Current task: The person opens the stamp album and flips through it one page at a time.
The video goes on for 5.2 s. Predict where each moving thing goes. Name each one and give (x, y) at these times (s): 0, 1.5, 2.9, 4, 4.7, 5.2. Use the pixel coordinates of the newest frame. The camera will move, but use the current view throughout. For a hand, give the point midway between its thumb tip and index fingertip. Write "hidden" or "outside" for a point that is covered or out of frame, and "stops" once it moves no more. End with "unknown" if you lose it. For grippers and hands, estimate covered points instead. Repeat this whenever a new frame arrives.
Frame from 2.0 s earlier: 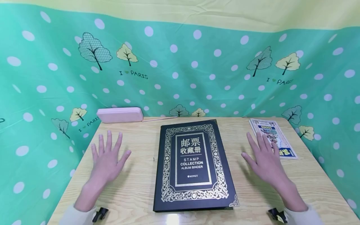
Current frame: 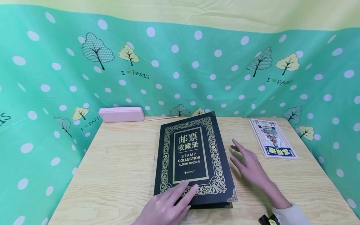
black stamp album binder: (192, 159) (185, 154) (170, 163) (155, 165) (156, 167) (158, 167)
left hand: (192, 198) (199, 197) (130, 175) (75, 152) (108, 165) (131, 166)
right hand: (231, 148) (212, 170) (211, 171) (213, 170) stops

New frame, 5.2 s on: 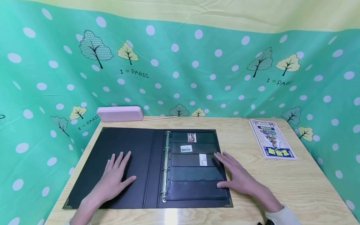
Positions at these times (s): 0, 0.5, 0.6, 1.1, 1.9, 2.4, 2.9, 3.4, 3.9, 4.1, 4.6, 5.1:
left hand: (130, 166) (134, 168) (134, 168) (138, 166) unknown
right hand: (214, 170) (216, 170) (215, 169) (214, 169) (213, 144) (211, 141) (209, 144) (209, 145) (208, 145) (208, 143) (210, 139) (215, 140)

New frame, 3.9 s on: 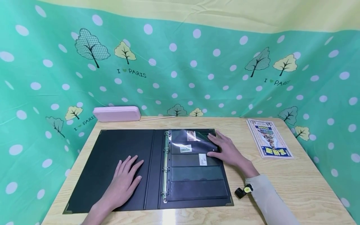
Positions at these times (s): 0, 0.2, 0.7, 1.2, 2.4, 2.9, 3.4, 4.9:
album page with brown and white stamps: (195, 164) (195, 164) (195, 163) (195, 162) (192, 158) (188, 155) (182, 158) (153, 154)
right hand: (206, 145) (206, 143) (209, 139) (213, 140) (211, 147) (205, 150) (204, 149) (204, 157)

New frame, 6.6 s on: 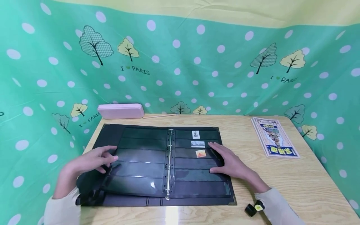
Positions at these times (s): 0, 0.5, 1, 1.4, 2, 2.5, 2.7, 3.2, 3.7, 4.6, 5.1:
left hand: (112, 153) (112, 155) (124, 156) (144, 155) (146, 157) stops

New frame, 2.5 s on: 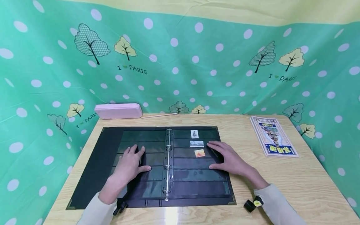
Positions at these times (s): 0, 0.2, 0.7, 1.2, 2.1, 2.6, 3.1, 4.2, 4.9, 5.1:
album page with white, gray and orange stamps: (199, 162) (199, 162) (199, 162) (199, 162) (199, 162) (198, 163) (198, 163) (198, 161) (197, 157) (196, 156)

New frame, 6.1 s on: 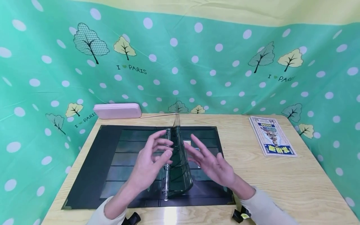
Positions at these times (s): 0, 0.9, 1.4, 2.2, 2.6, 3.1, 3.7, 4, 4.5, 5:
album page with white, gray and orange stamps: (180, 156) (166, 153) (153, 151) (152, 151) (149, 150) (140, 153) (136, 161) (138, 162) stops
left hand: (167, 141) (150, 137) (135, 137) (135, 134) (130, 130) (117, 136) (109, 154) (112, 156) (117, 152) (146, 147)
right hand: (202, 143) (199, 144) (207, 131) (207, 145) stops

